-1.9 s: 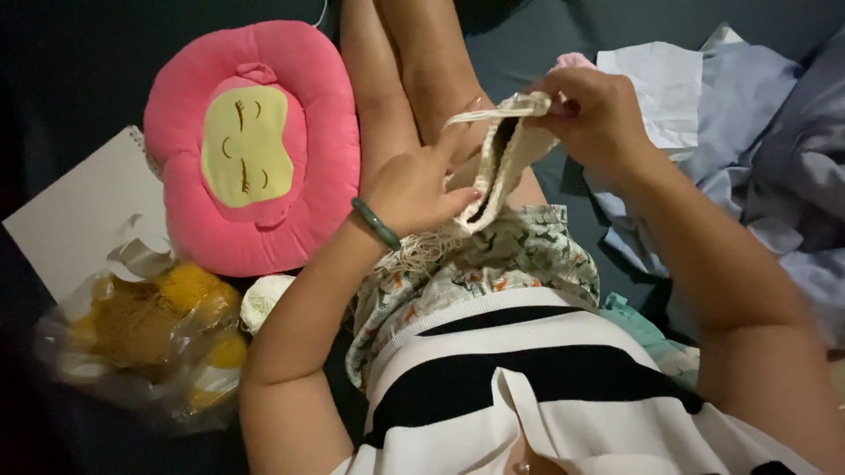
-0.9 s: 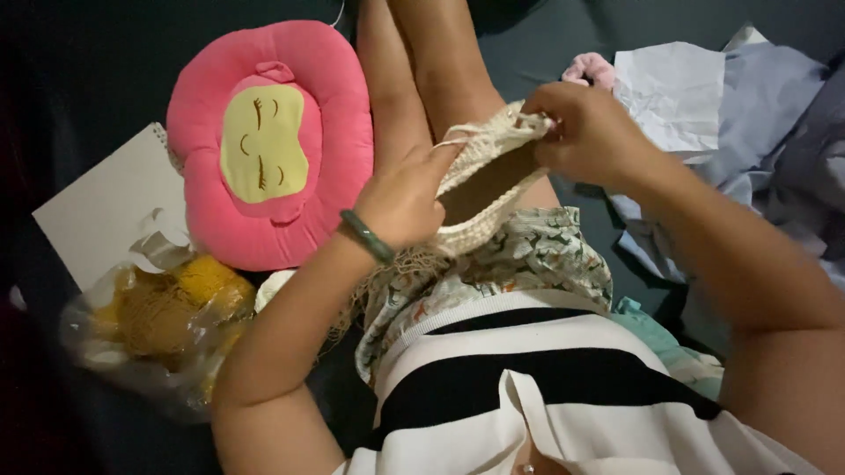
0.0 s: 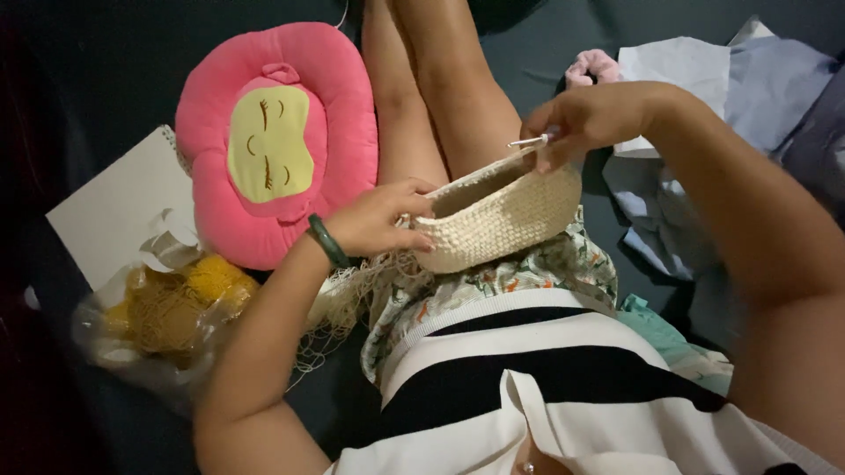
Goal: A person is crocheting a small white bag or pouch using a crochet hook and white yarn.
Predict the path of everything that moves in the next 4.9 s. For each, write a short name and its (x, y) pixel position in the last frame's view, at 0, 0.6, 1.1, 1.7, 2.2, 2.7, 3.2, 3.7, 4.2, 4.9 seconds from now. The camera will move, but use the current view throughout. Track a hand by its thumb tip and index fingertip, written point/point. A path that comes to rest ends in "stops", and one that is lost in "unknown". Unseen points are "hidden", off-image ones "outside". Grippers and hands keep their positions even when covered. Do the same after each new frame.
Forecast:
white crocheted pouch: (499, 215) (470, 180) (472, 187) (483, 173) (470, 165) (468, 169) (463, 172) (466, 171) (458, 163) (470, 179)
crochet hook with pink handle: (535, 140) (512, 110) (518, 128) (521, 119) (514, 116) (526, 124) (526, 127) (533, 117) hidden hidden
loose white yarn strands: (370, 280) (370, 280) (370, 280) (395, 247) (399, 237) (399, 237) (398, 238) (395, 242) (399, 235) (386, 249)
left hand: (431, 248)/(427, 232) (404, 176)/(403, 163) (412, 181)/(398, 174) (410, 186)/(404, 174) (398, 157)/(392, 147) (402, 177)/(395, 168) (398, 186)/(397, 177) (405, 190)/(398, 180) (388, 174)/(380, 165) (403, 178)/(393, 171)
right hand: (539, 169)/(529, 166) (521, 127)/(526, 127) (520, 170)/(517, 146) (533, 140)/(514, 127) (523, 138)/(509, 133) (542, 148)/(518, 132) (526, 158)/(507, 140) (539, 137)/(518, 135) (520, 137)/(509, 124) (516, 152)/(501, 135)

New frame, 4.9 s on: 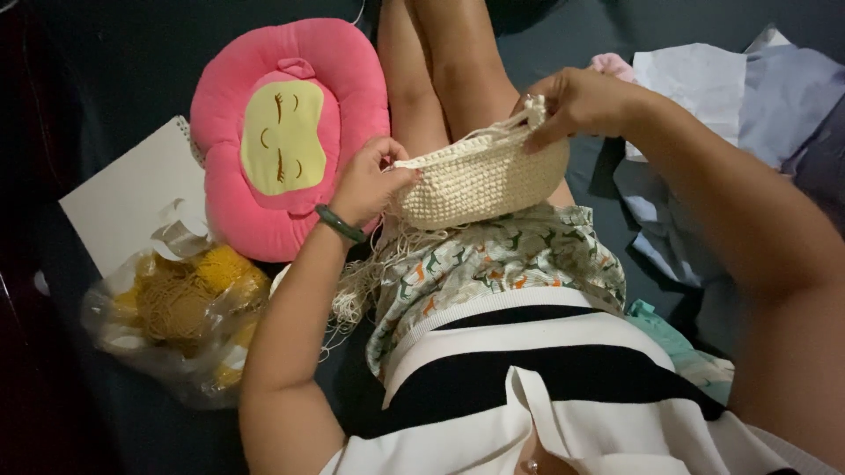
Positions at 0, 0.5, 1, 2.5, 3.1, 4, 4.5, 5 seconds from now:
white crocheted pouch: (482, 178) (489, 192) (488, 193) (485, 201) (484, 232) (481, 209) (481, 204) (481, 223)
crochet hook with pink handle: hidden hidden hidden (518, 111) (557, 295) (531, 240) (526, 245) (544, 237)
loose white yarn strands: (396, 244) (387, 252) (379, 236) stops
left hand: (415, 175)/(405, 168) (415, 207)/(413, 193) (383, 158)/(392, 153) (483, 178)/(463, 164) (467, 275)/(469, 275) (471, 242)/(469, 249) (432, 227)/(428, 230) (445, 253)/(434, 250)
right hand: (529, 152)/(514, 135) (537, 173)/(521, 161) (535, 166)/(518, 155) (521, 166)/(504, 146) (547, 284)/(550, 283) (538, 250)/(538, 247) (536, 253)/(526, 246) (555, 244)/(543, 242)

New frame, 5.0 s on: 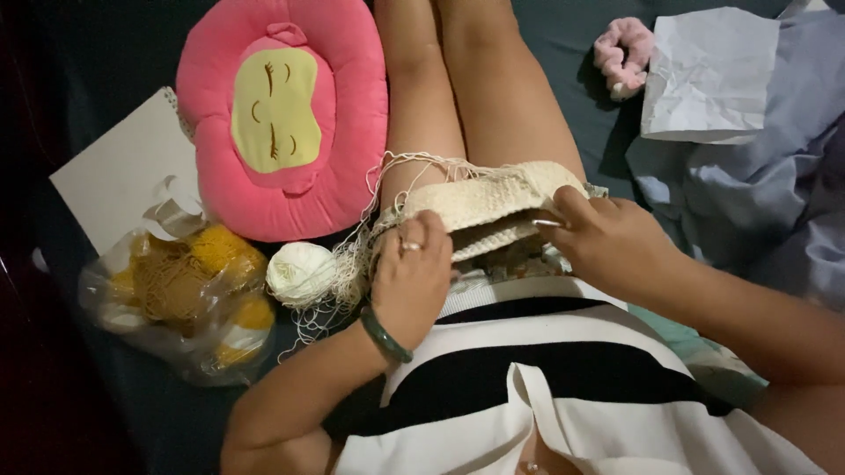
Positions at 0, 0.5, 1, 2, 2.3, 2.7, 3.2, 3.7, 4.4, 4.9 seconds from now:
white crocheted pouch: (482, 208) (487, 208) (484, 193) (495, 182) (501, 179) (504, 179) (486, 197) (487, 202) (495, 173) (488, 221)
crochet hook with pink handle: (549, 223) (535, 247) (564, 179) (557, 118) (562, 104) (552, 87) (518, 103) (519, 110) (543, 209) (559, 278)
left hand: (444, 240)/(432, 236) (503, 256)/(488, 246) (463, 231)/(460, 225) (445, 179)/(451, 158) (455, 179)/(455, 158) (488, 158)/(470, 150) (468, 151)/(443, 166) (463, 154)/(460, 172) (468, 213)/(469, 192) (455, 273)/(458, 272)
right hand: (560, 231)/(547, 228) (550, 251)/(543, 253) (573, 208)/(557, 204) (545, 169)/(535, 151) (548, 162)/(538, 140) (546, 144)/(538, 131) (523, 142)/(539, 150) (527, 150)/(530, 156) (552, 179)/(552, 170) (546, 262)/(562, 271)

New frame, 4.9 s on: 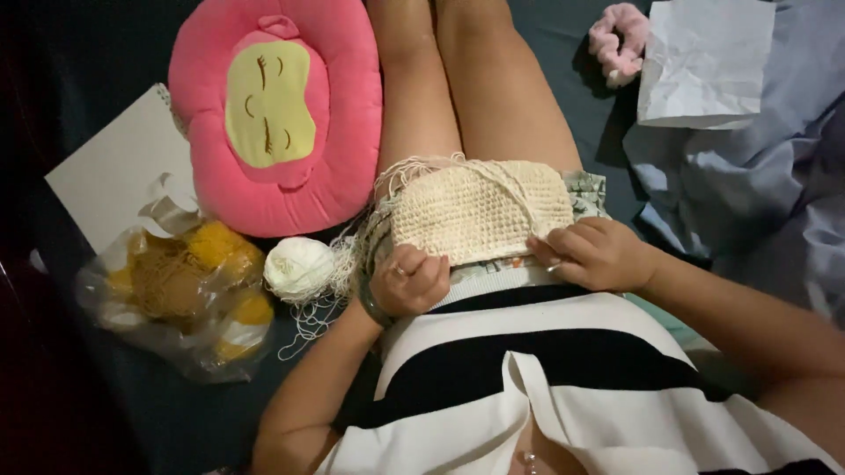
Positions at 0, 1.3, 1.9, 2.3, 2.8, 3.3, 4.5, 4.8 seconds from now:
white crocheted pouch: (481, 211) (469, 187) (469, 190) (471, 191) (471, 189) (475, 188) (484, 219) (486, 218)
crochet hook with pink handle: (553, 267) (542, 214) (521, 225) (527, 228) (543, 224) (546, 108) (557, 187) (555, 167)
loose white yarn strands: (359, 237) (359, 237) (359, 237) (359, 237) (359, 237) (359, 237) (359, 237) (386, 172)
left hand: (449, 265)/(451, 264) (444, 223)/(441, 230) (415, 221)/(418, 219) (411, 226)/(426, 183) (413, 223)/(415, 232) (415, 188)/(416, 176) (500, 175)/(501, 168) (548, 181)/(551, 166)
right hand: (539, 251)/(556, 260) (523, 227)/(527, 229) (521, 240)/(515, 234) (524, 238)/(515, 231) (536, 234)/(530, 227) (535, 164)/(519, 148) (575, 195)/(570, 162) (573, 175)/(576, 151)

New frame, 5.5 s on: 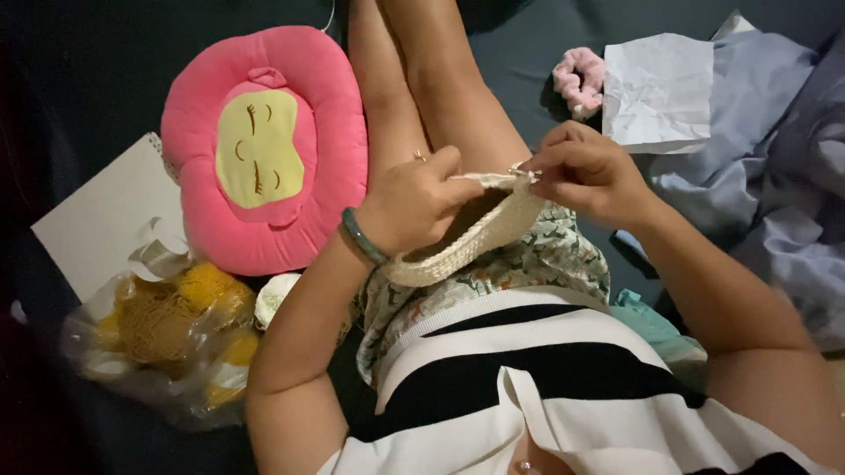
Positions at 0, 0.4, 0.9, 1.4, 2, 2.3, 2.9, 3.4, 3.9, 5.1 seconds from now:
white crocheted pouch: (473, 234) (467, 225) (469, 190) (440, 200) (434, 205) (458, 231) (481, 237) (475, 243) (476, 227) (475, 230)
crochet hook with pink handle: (527, 173) (518, 148) (451, 119) (415, 149) (409, 151) (412, 156) (417, 202) (399, 202) (409, 182) (400, 180)
loose white yarn strands: (453, 160) (502, 133) (401, 125) (380, 178) (366, 157) (358, 161) (373, 186) (370, 179) (374, 208) (335, 200)
left hand: (472, 195)/(486, 186) (512, 159)/(535, 120) (444, 132)/(372, 75) (383, 171)/(389, 141) (393, 165)/(370, 108) (416, 177)/(384, 126) (393, 198)/(359, 146) (379, 176)/(363, 142) (374, 205)/(365, 194) (397, 206)/(389, 202)
right hand: (531, 184)/(527, 166) (532, 158)/(518, 144) (451, 121)/(451, 113) (413, 157)/(403, 144) (412, 157)/(401, 148) (425, 163)/(406, 148) (434, 204)/(415, 195) (414, 214)/(395, 200) (427, 191)/(409, 180) (420, 189)/(405, 179)

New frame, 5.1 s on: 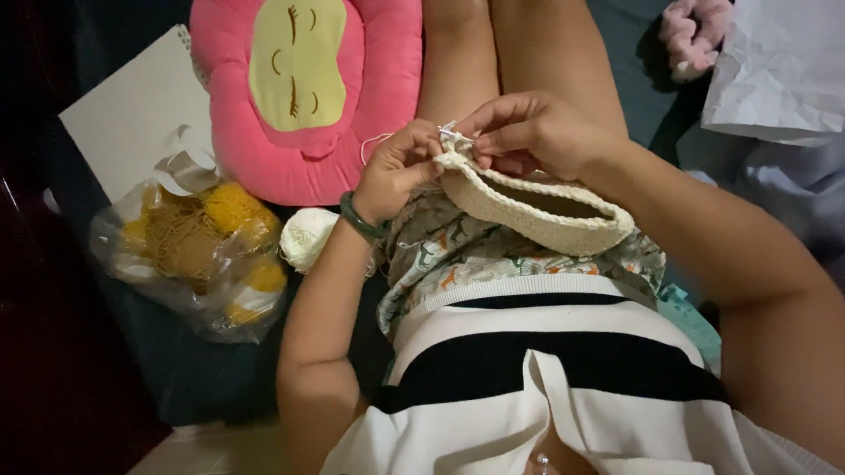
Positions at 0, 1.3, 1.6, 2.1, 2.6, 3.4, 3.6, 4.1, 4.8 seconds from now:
white crocheted pouch: (532, 206) (539, 203) (546, 209) (542, 222) (538, 219) (526, 207) (532, 211) (537, 223) (532, 221)
crochet hook with pink handle: (457, 135) (478, 133) (490, 145) (490, 174) (483, 173) (504, 157) (501, 160) (487, 164) (468, 164)
loose white yarn strands: (378, 145) (378, 146) (380, 159) (380, 159) (440, 169) (417, 223) (419, 219) (366, 257) (366, 257)
left hand: (446, 163)/(438, 156) (458, 161)/(452, 153) (467, 174)/(456, 151) (463, 194)/(464, 138) (457, 176)/(448, 173) (544, 235)/(547, 223) (549, 251)/(562, 242) (459, 186)/(450, 162) (436, 189)/(438, 176)
right hand: (479, 148)/(462, 134) (497, 142)/(476, 130) (511, 154)/(489, 138) (510, 184)/(488, 167) (503, 179)/(479, 164) (498, 195)/(477, 143) (495, 180)/(475, 156) (479, 189)/(469, 182) (466, 177)/(457, 180)

